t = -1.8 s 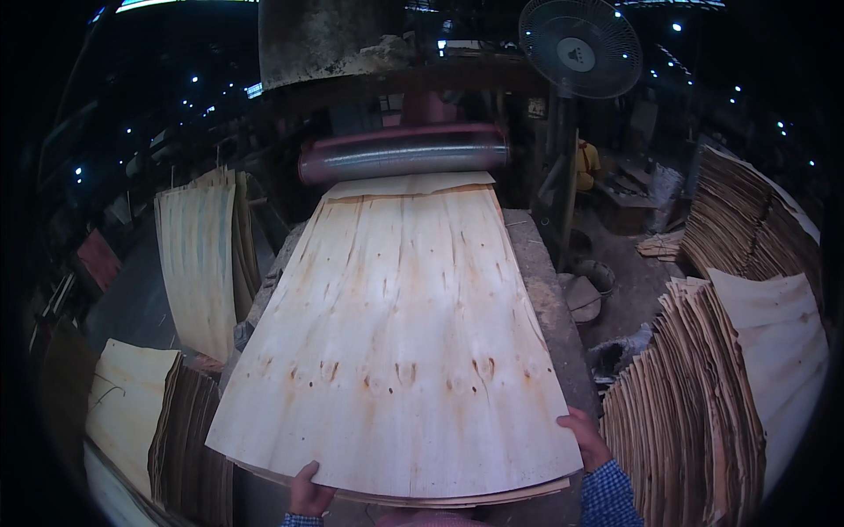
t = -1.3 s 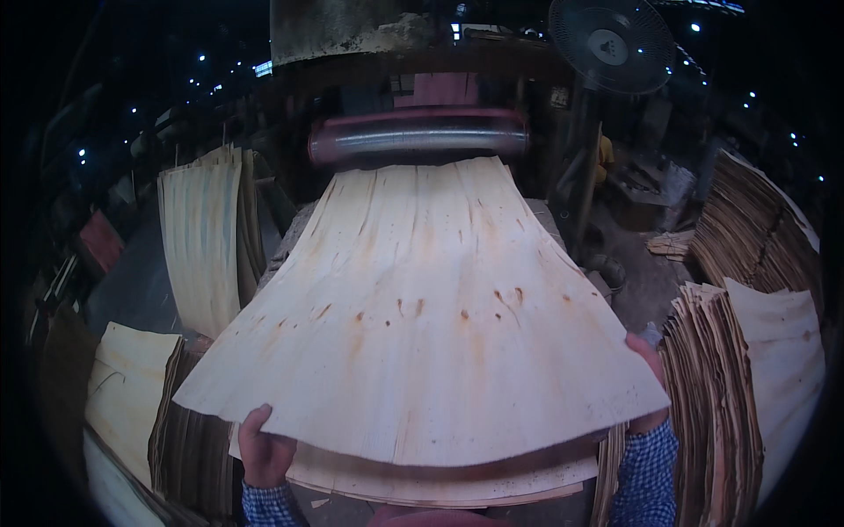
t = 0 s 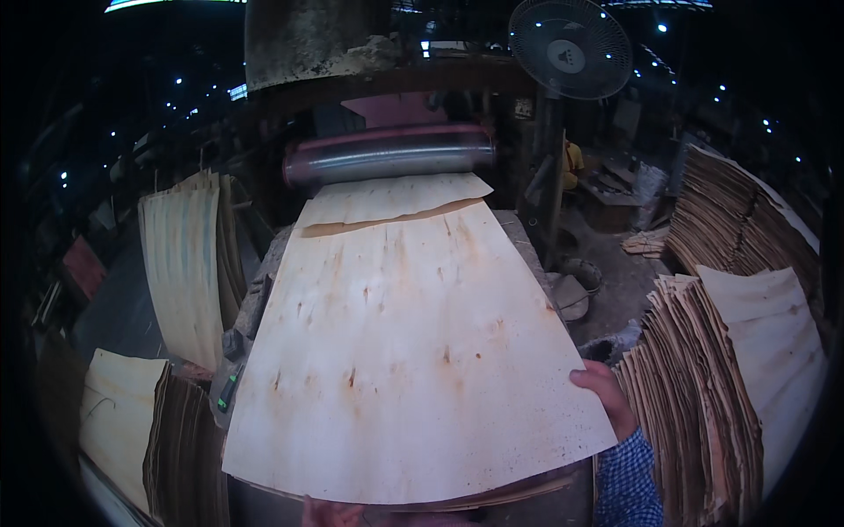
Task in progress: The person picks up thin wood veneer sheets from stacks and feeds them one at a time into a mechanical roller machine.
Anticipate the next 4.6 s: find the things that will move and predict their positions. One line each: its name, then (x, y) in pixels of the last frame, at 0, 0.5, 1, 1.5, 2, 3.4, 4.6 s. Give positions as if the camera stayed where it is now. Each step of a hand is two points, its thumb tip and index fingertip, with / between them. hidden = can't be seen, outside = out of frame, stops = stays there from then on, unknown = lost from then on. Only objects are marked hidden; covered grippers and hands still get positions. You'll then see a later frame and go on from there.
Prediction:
pale veneer sheet with small knots: (402, 336) (399, 313) (374, 272) (395, 227) (400, 206) hidden hidden
pale veneer sheet with notched edge: hidden hidden (393, 456) (393, 456) (402, 329) (367, 253) (381, 226)
left hand: (326, 504)/(354, 511) (310, 469)/(319, 461) (258, 387)/(263, 364) (333, 289)/(340, 285) (330, 427)/(343, 422) (269, 367)/(282, 347) (341, 303)/(346, 294)
right hand: (574, 374)/(556, 368) (561, 415)/(551, 400) (590, 315)/(562, 311) (552, 434)/(563, 414) (556, 412)/(553, 408) (604, 312)/(577, 304) (499, 394)/(509, 376)

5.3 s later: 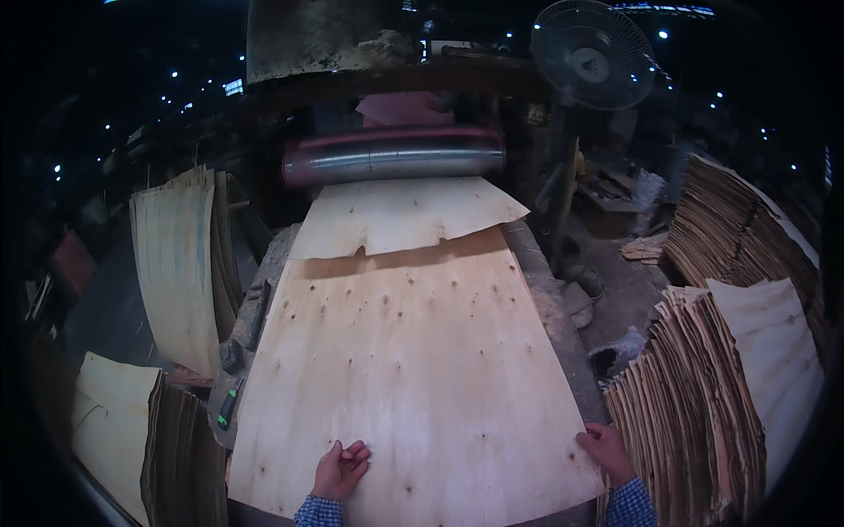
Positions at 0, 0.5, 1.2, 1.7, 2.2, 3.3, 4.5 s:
tan veneer sheet with tiny dark knots: (406, 362) (431, 369) (421, 316) (399, 248) (412, 215) hidden hidden
veneer sheet with long orange streaks: hidden hidden (423, 489) (423, 489) (425, 364) (425, 312) (399, 223)
veneer sheet with many brown streaks: hidden hidden hidden hidden hidden (428, 494) (419, 373)
left hand: (338, 444)/(352, 446) (305, 505)/(334, 490) (306, 436)/(310, 410) (355, 320)/(362, 322) (332, 489)/(350, 487) (298, 436)/(304, 416) outside
right hand: (579, 440)/(580, 433) (598, 419)/(581, 412) (609, 355)/(589, 345) (560, 459)/(570, 441) (577, 421)/(567, 419) (606, 351)/(584, 343) (583, 397)/(565, 388)

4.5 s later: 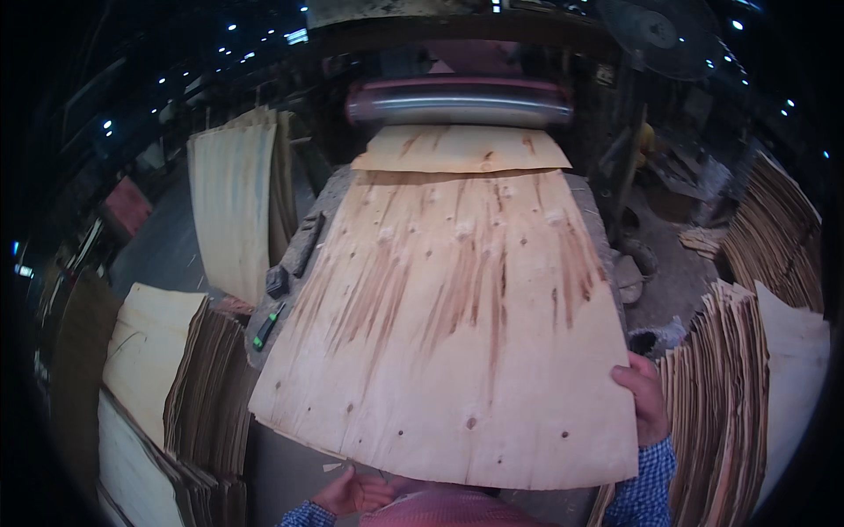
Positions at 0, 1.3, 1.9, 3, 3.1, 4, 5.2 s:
veneer sheet with many brown streaks: (455, 296) (456, 189) (483, 156) hidden hidden hidden hidden
veneer sheet with small round knots: hidden (448, 342) (464, 304) (462, 256) (465, 233) (477, 162) hidden
veneer sheet with reddish speckled patches: hidden hidden hidden (438, 445) (438, 445) (460, 303) (467, 232)
left hand: (348, 462)/(383, 476) (391, 253)/(397, 249) (336, 398)/(356, 402) (297, 350)/(307, 328) (317, 314)/(324, 295) (356, 374)/(380, 377) (317, 324)/(328, 301)
right hand: (619, 368)/(603, 354) (580, 421)/(592, 403) (591, 411)/(591, 398) (652, 327)/(625, 321) (659, 315)/(634, 305) (593, 422)/(590, 411) (660, 314)/(637, 303)

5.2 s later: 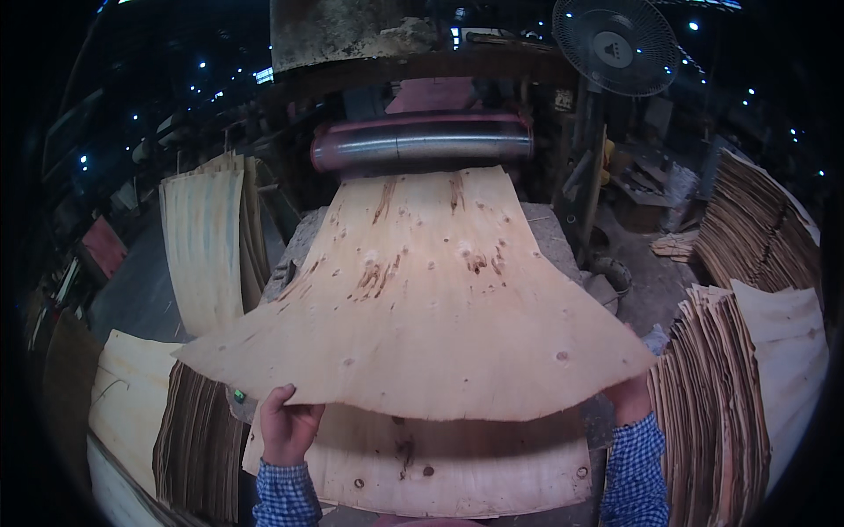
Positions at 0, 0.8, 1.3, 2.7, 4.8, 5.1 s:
veneer sheet with reddish speckled patches: (422, 283) (419, 220) hidden hidden hidden hidden
veneer sheet with brown knots and scar: (422, 461) (426, 360) (441, 341) (423, 237) hidden hidden
veneer sheet with large dark knots: hidden hidden hidden (420, 385) (413, 328) (409, 336)
left hand: (288, 387)/(296, 364) (363, 375)/(372, 375) (284, 479)/(317, 476) (366, 303)/(377, 304) (309, 487)/(328, 496) (320, 476)/(337, 472)
right hand: (624, 333)/(599, 327) (581, 441)/(589, 427) (592, 418)/(578, 408) (570, 449)/(579, 433) (557, 435)/(556, 429) (566, 432)/(561, 420)

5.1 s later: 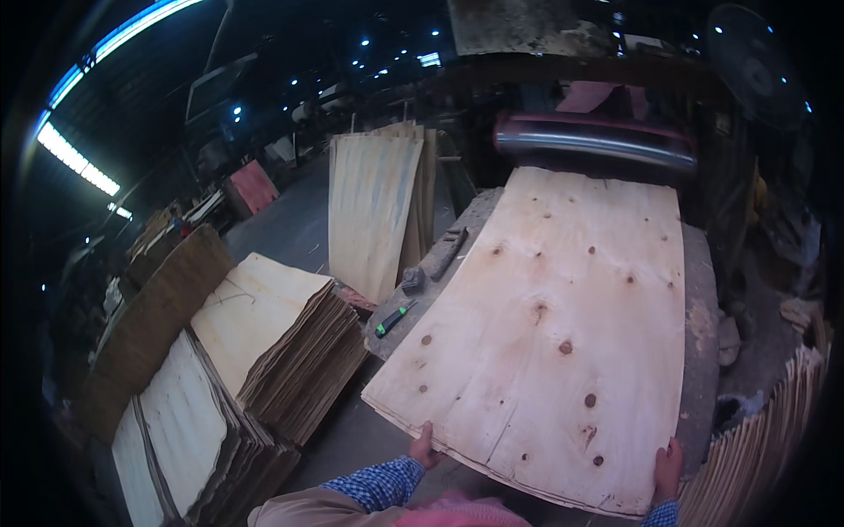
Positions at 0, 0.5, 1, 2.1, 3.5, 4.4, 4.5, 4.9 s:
veneer sheet with large dark knots: (567, 316) (557, 315) (539, 312) (539, 312) (539, 312) hidden hidden hidden
veneer sheet with blue-grey stripes: (371, 211) (371, 211) (371, 211) (371, 211) (371, 211) (364, 180) (362, 181) (353, 176)
left hand: (428, 423)/(445, 425) (446, 431)/(458, 437) (425, 455)/(435, 459) (282, 418)/(288, 419) (297, 320)/(295, 333) (309, 301)/(304, 316) (311, 304)/(304, 317) (315, 300)/(313, 313)
right hand: (661, 452)/(662, 439) (673, 454)/(683, 440) (541, 355)/(547, 335) unknown

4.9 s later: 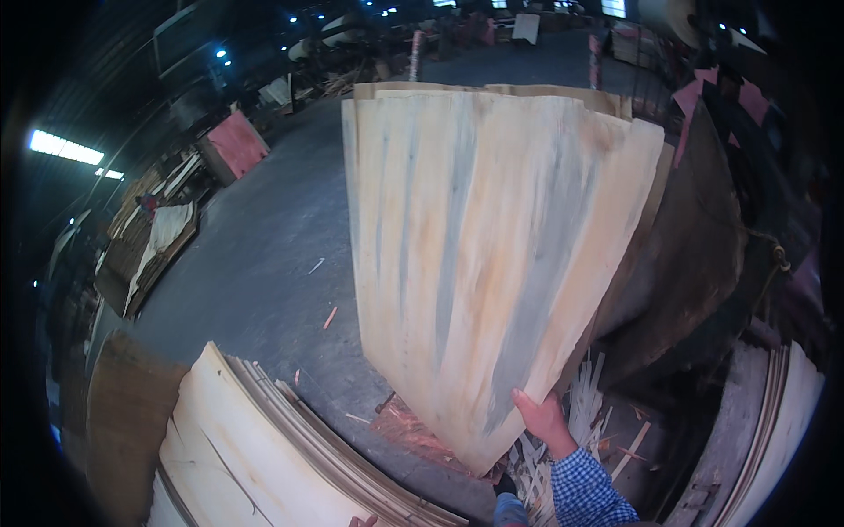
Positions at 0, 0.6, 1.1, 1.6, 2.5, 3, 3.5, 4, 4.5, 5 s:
veneer sheet with blue-grey stripes: (475, 270) (429, 287) (441, 270) (446, 266) (642, 287) hidden hidden hidden hidden hidden
left hand: (376, 518)/(370, 521) (439, 500)/(451, 496) (450, 454)/(465, 445) (454, 453)/(459, 447) (419, 499)/(437, 491) unknown
right hand: (516, 396)/(520, 383) (469, 404)/(473, 391) (444, 396)/(452, 377) (431, 357)/(434, 337) unknown

